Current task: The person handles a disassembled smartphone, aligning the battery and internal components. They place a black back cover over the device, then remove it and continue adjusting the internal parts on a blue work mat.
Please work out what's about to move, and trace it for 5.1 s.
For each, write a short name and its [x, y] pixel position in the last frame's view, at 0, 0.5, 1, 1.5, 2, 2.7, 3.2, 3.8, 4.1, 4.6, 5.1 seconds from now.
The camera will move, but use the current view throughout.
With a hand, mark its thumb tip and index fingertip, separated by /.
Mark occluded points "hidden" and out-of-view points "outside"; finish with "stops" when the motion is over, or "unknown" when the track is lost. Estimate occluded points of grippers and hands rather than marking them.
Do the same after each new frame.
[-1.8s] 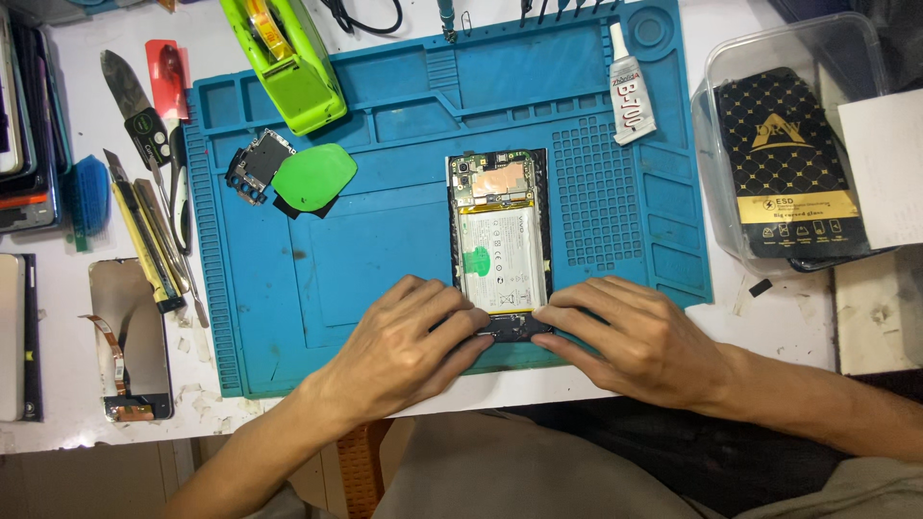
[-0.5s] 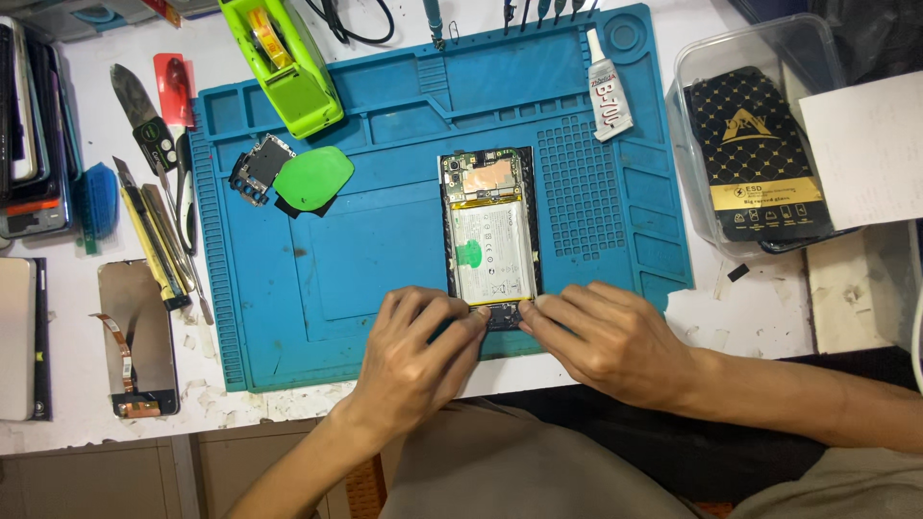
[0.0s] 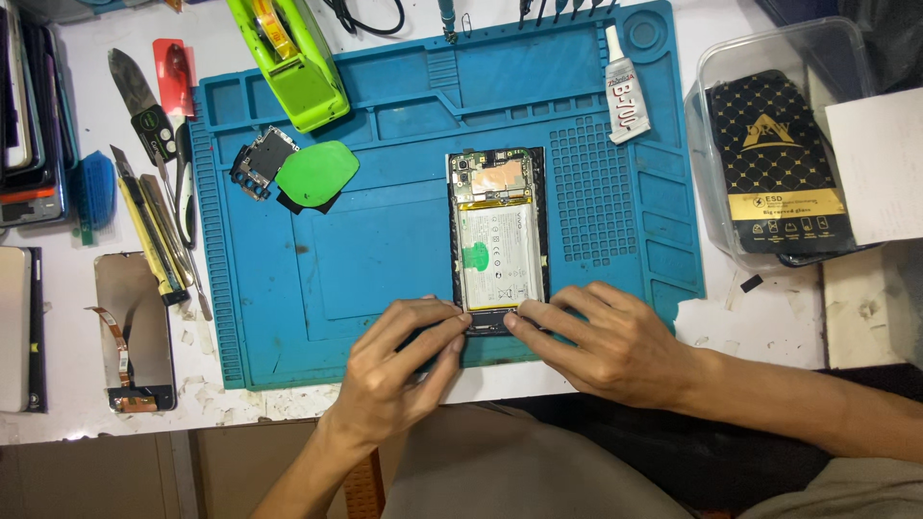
small black speaker cover: [489, 321] [493, 320] [504, 323] stops
left hand: [461, 345]/[466, 329] [456, 347]/[470, 327] [463, 356]/[480, 332] [475, 354]/[485, 325] [481, 351]/[486, 328] [483, 331]/[480, 334] [485, 330]/[475, 335] stops
right hand: [536, 342]/[513, 326] [537, 339]/[510, 324] [545, 336]/[533, 328] [539, 341]/[531, 324] [544, 338]/[533, 323] [540, 340]/[520, 335] stops

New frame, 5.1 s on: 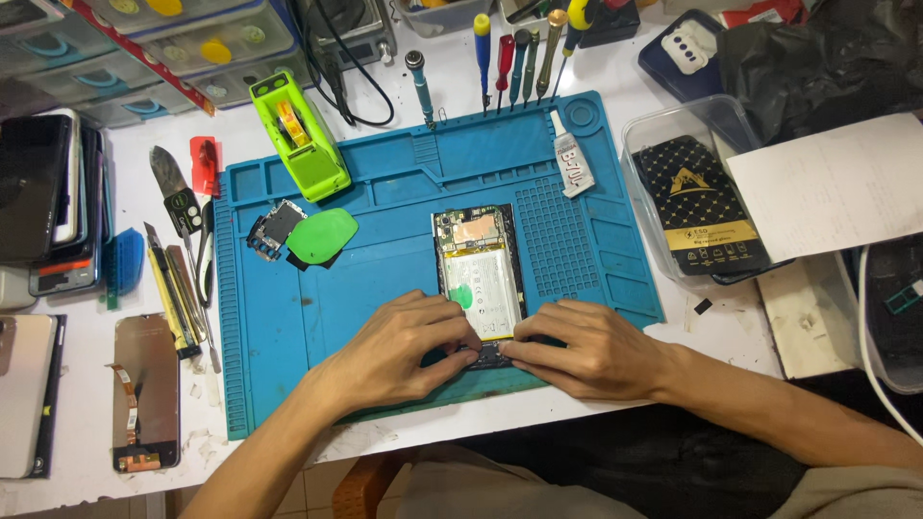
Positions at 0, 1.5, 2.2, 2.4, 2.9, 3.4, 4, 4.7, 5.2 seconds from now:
left hand: [476, 364]/[461, 364] [465, 388]/[466, 376] [452, 384]/[451, 382] [458, 384]/[453, 380] [468, 380]/[463, 383] [458, 381]/[473, 349] [476, 385]/[464, 371] [461, 390]/[471, 355] [465, 379]/[468, 359]
right hand: [520, 365]/[507, 364] [509, 368]/[511, 366] [524, 366]/[519, 370] [524, 365]/[517, 367] [531, 373]/[521, 369] [523, 374]/[493, 354] [522, 372]/[493, 355] [551, 360]/[523, 352] [540, 358]/[521, 352]

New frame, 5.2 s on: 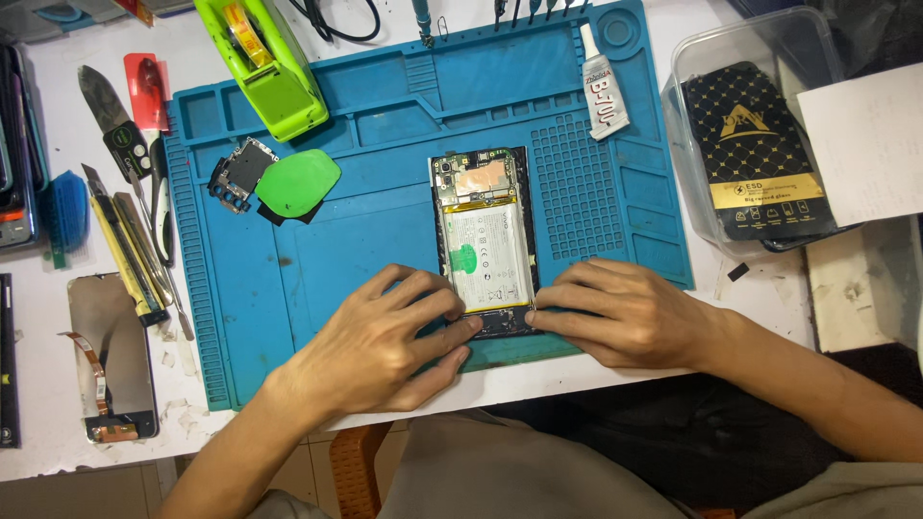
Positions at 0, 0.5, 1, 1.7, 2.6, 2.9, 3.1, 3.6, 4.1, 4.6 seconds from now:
black and gold screen protector card: [751, 147] [751, 147] [751, 147] [751, 147] [751, 147] [751, 147] [753, 122] [746, 125] [753, 124] [765, 118]
white paper sheet: [867, 150] [867, 150] [867, 150] [867, 150] [867, 150] [867, 150] [867, 150] [910, 139] outside outside
small black speaker cover: [502, 321] [515, 319] [514, 319] [523, 320] stops
left hand: [470, 355]/[473, 332] [480, 356]/[504, 328] [487, 345]/[507, 327] [515, 339]/[511, 335] [520, 331]/[508, 333] [522, 330]/[512, 333] [523, 332]/[514, 332] [524, 332]/[518, 332] [520, 333]/[513, 330] [529, 333]/[522, 333]
right hand: [555, 330]/[534, 323] [545, 336]/[536, 327] [550, 337]/[537, 327] [560, 334]/[545, 326] [737, 223]/[688, 200] [792, 221]/[746, 182] [739, 245]/[737, 185] [711, 262]/[729, 177] [710, 249]/[745, 162] [759, 194]/[770, 139]

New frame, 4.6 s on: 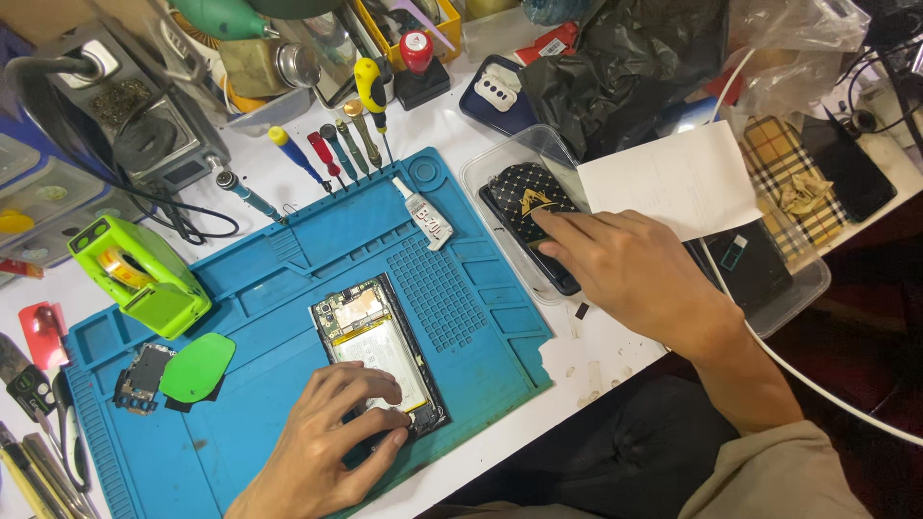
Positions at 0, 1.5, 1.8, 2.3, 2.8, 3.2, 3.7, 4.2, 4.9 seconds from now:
black and gold screen protector card: [531, 206] [519, 213] [426, 284] [453, 306] [446, 323] stops
black phone frame with silver panel: [555, 270] [555, 270] [555, 270] [555, 270] [528, 215] [527, 216] [530, 197] [533, 185] [512, 206]
white paper sheet: [669, 183] [675, 191] [675, 191] [675, 191] [685, 190] [692, 194] stops
left hand: [413, 430]/[411, 432] [409, 432]/[406, 432] [409, 435]/[405, 430] [409, 435]/[404, 430] [400, 438]/[400, 434] [399, 435]/[396, 435] stops
right hand: [547, 259]/[537, 220] [569, 232]/[562, 237] [479, 353]/[479, 345] [460, 384]/[442, 376] [529, 255]/[550, 200] [526, 253]/[543, 182] [533, 242]/[549, 169] [543, 233]/[546, 163] [512, 254]/[518, 169]

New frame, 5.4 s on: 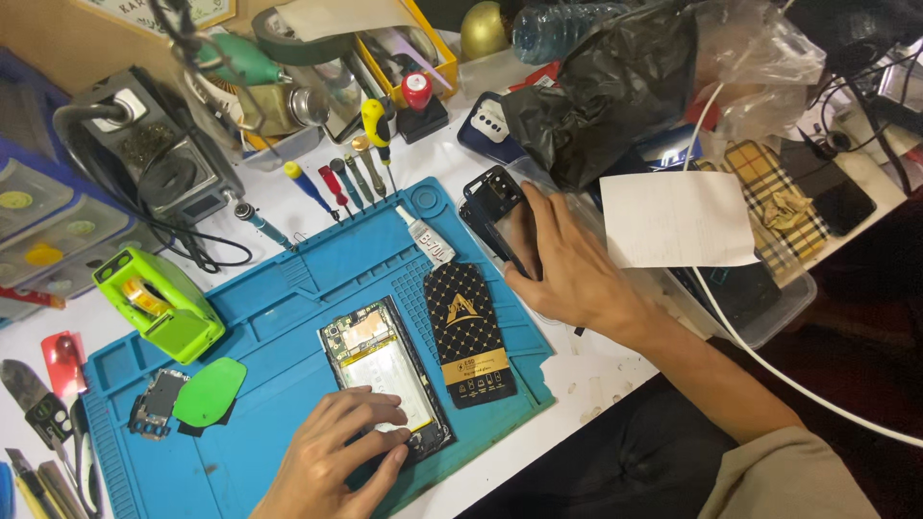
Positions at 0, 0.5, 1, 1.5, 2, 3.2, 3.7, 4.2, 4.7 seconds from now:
black phone frame with silver panel: [511, 228] [536, 222] [463, 315] [447, 351] [487, 409] stops
black phone back cover: [480, 228] [480, 228] [480, 228] [480, 228] [480, 228] [521, 230] [458, 332] stops
right hand: [506, 273]/[525, 190] [523, 256]/[533, 176] [470, 377]/[471, 254] [438, 391]/[462, 300] [463, 308]/[487, 301] [543, 244]/[512, 201] [472, 370]/[442, 309] [449, 379]/[459, 312] [443, 380]/[458, 312]

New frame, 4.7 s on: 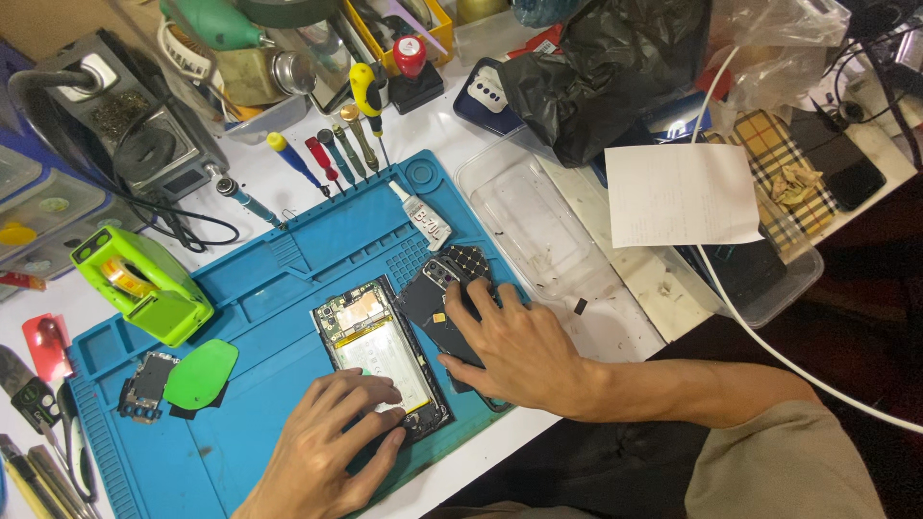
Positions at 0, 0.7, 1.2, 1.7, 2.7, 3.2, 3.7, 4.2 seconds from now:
motherboard shield with black flap: [149, 385] [149, 385] [149, 385] [149, 385] [149, 385] [144, 379] [128, 389] [56, 387]
left hand: [404, 436]/[399, 428] [402, 432]/[397, 428] [402, 431]/[397, 424] [403, 432]/[400, 424] [357, 439]/[359, 427] [146, 414]/[112, 401] [126, 416]/[110, 414] [33, 402]/[27, 382]
right hand: [439, 362]/[454, 293] [557, 340]/[512, 332] [539, 312]/[539, 277] [509, 308]/[477, 247] [437, 423]/[390, 373] [401, 406]/[402, 369] [405, 408]/[392, 374] [405, 411]/[389, 375]

